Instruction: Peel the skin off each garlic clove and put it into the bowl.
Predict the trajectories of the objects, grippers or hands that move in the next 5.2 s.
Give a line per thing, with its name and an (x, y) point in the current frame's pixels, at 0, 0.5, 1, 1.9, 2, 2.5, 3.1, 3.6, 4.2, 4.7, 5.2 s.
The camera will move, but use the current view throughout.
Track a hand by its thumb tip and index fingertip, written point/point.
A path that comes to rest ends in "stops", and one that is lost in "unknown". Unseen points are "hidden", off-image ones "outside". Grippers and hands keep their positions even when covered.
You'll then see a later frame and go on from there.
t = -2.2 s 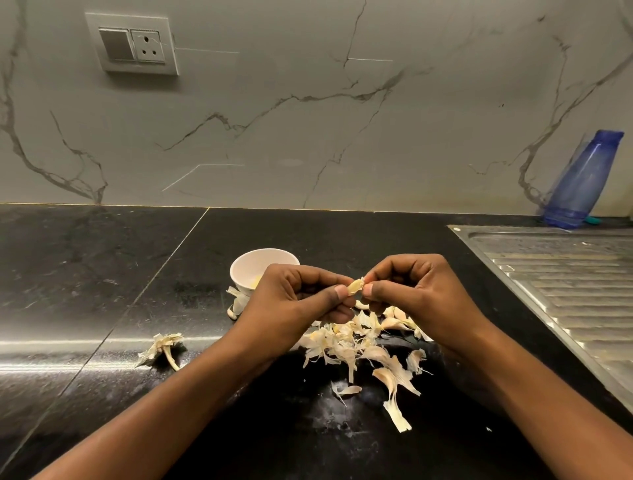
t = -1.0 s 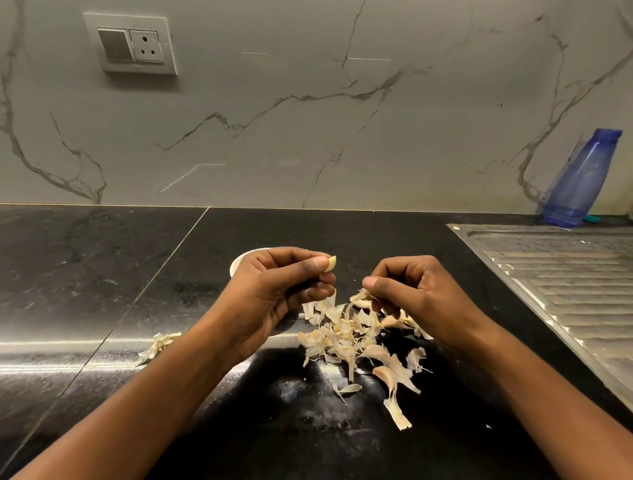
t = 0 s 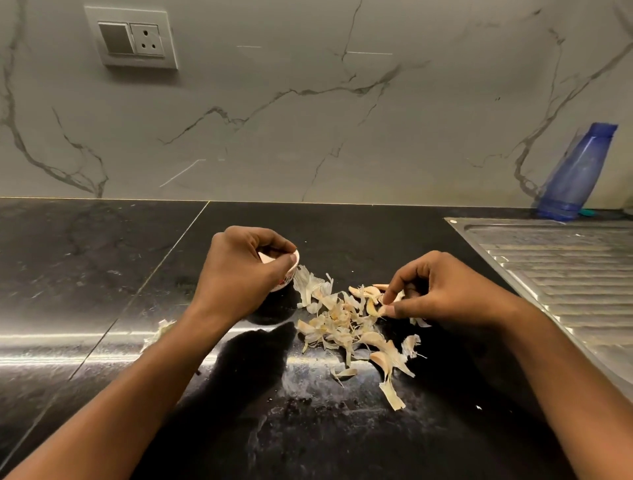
garlic clove: (384, 308) (383, 285) (355, 290) (343, 274) (343, 275) (348, 283) (346, 286) (347, 285) (349, 290) stops
left hand: (292, 256)/(294, 249) (341, 287)/(342, 283) (346, 287)/(349, 279) (335, 280)/(342, 269) (335, 280)/(342, 269) (337, 287)/(349, 275) (337, 285)/(346, 276) (337, 284)/(349, 273) (339, 287)/(351, 278) (341, 290)/(352, 284) (343, 291)/(355, 283)
right hand: (384, 311)/(388, 306) (385, 290)/(383, 286) (360, 299)/(355, 285) (354, 286)/(347, 285) (354, 284)/(346, 284) (354, 287)/(350, 287) (356, 289)/(351, 286) (360, 286)/(354, 284) (361, 292)/(354, 289) (360, 295)/(355, 293) (361, 300)/(355, 297)

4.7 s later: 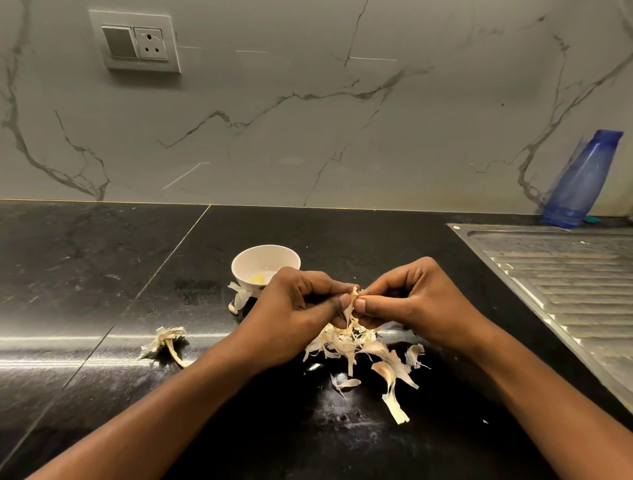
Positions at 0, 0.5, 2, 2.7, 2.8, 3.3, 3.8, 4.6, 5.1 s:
garlic clove: (352, 301) (353, 302) (351, 287) (349, 286) (349, 286) (348, 287) (348, 287) (349, 288) (351, 282)
left hand: (343, 298)/(354, 291) (345, 298)/(357, 291) (347, 299)/(349, 279) stops
right hand: (362, 303)/(357, 301) (363, 308)/(357, 305) (365, 291)/(355, 284) (363, 292)/(356, 287) (360, 294)/(353, 289) (358, 293)/(353, 292) (357, 291)/(353, 293) (359, 292)/(353, 292) (362, 284)/(355, 285)

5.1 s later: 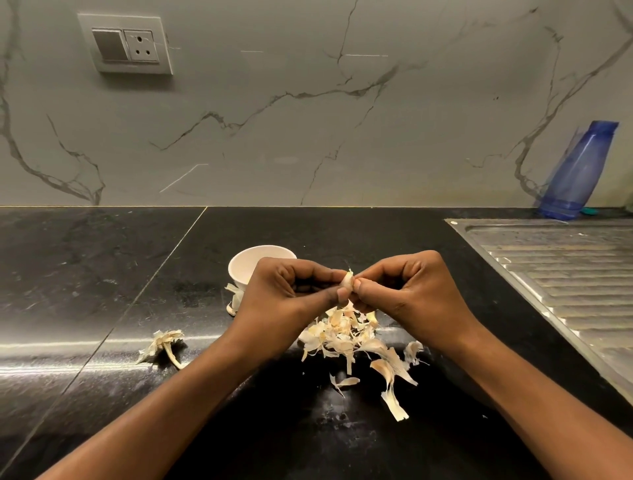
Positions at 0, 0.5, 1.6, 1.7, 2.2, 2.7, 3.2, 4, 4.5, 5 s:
garlic clove: (347, 281) (345, 279) (339, 274) (339, 274) (341, 274) (343, 272) (339, 274) (334, 265) (333, 272) (339, 267)
left hand: (344, 295)/(345, 276) (343, 289)/(343, 274) (330, 278)/(333, 267) (327, 278)/(333, 268) (334, 286)/(338, 268) (333, 280)/(340, 266) (339, 285)/(340, 276) (326, 275)/(330, 258) (334, 279)/(333, 268) (329, 273)/(342, 265)
right hand: (358, 283)/(352, 283) (349, 280)/(352, 284) (352, 273)/(342, 278) (353, 272)/(342, 278) (353, 273)/(343, 282) (353, 265)/(345, 279) (350, 275)/(345, 279) (357, 267)/(350, 269) (351, 280)/(347, 285) (363, 274)/(350, 278)

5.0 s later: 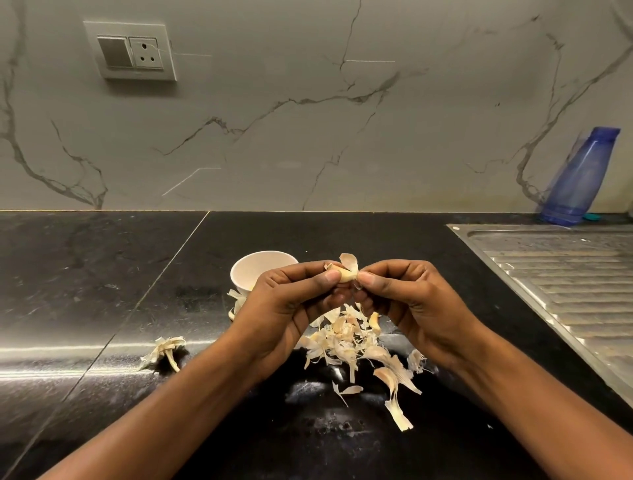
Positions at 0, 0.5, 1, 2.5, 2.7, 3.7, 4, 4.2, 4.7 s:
garlic clove: (342, 274) (340, 273) (345, 277) (329, 270) (334, 272) (351, 294) (350, 293) (349, 293) (344, 287)
left hand: (332, 280)/(345, 271) (330, 277)/(337, 264) (335, 277)/(342, 270) (324, 270)/(337, 250) (326, 273)/(338, 253) (345, 294)/(348, 283) (341, 296)/(347, 284) (339, 297)/(347, 286) (335, 287)/(343, 277)
right hand: (366, 281)/(353, 284) (362, 279)/(353, 280) (361, 282)/(355, 284) (350, 299)/(355, 310) (354, 293)/(352, 292) (357, 292)/(351, 298) (353, 291)/(351, 297) (360, 288)/(356, 294) (361, 291)/(360, 289)

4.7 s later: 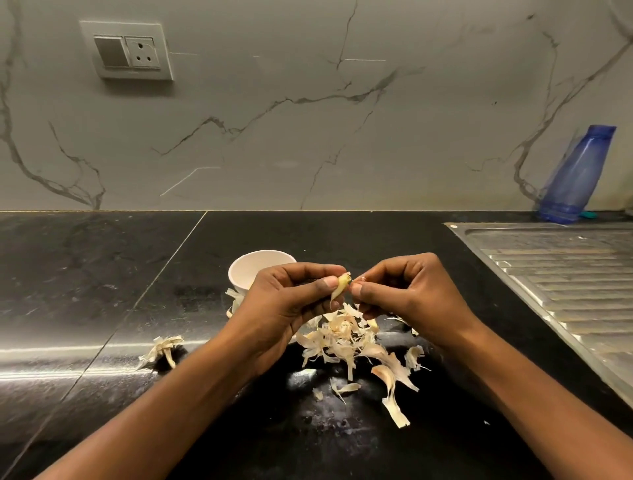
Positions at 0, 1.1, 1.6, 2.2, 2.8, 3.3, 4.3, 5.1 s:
garlic clove: (341, 285) (347, 291) (321, 269) (331, 272) (342, 290) (336, 294) (342, 292) (325, 266)
left hand: (332, 285)/(340, 275) (347, 300)/(349, 279) (318, 276)/(325, 263) (328, 284)/(331, 263) (341, 298)/(341, 280) (337, 301)/(344, 283) (341, 299)/(348, 289) (315, 268)/(321, 266)
right hand: (358, 290)/(357, 287) (354, 292)/(356, 293) (368, 282)/(362, 288) (366, 279)/(356, 274) (357, 285)/(350, 285) (356, 292)/(354, 297) (353, 285)/(351, 294) (370, 284)/(377, 306)

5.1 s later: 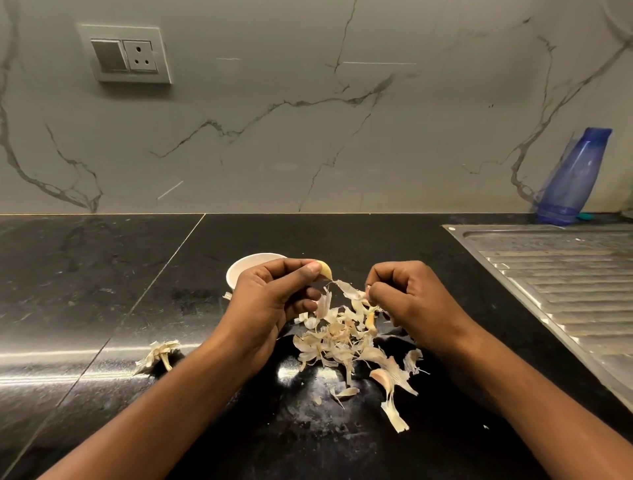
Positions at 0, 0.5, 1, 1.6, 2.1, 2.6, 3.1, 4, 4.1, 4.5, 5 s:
garlic clove: (323, 269) (337, 286) (340, 290) (318, 276) (267, 271) hidden hidden hidden hidden hidden hidden
yellowish garlic clove: (370, 320) (370, 320) (370, 320) (370, 320) (370, 320) (370, 320) (370, 320) (358, 297) (358, 300) (352, 297) (346, 295)
left hand: (314, 272)/(320, 269) (327, 285)/(327, 280) (334, 302)/(343, 280) (317, 277)/(319, 270) (263, 270)/(264, 260) (269, 261)/(266, 251) (347, 343)/(359, 325) (319, 302)/(339, 293) (324, 308)/(341, 303) (346, 309)/(342, 298) (332, 291)/(336, 302)
right hand: (369, 287)/(376, 309) (341, 300)/(340, 289) (350, 298)/(349, 300) (359, 291)/(356, 284) (348, 308)/(348, 305) (355, 294)/(352, 288) (379, 309)/(368, 308) (365, 298)/(360, 288) (364, 304)/(358, 288) (360, 303)/(353, 286) (356, 303)/(345, 283)

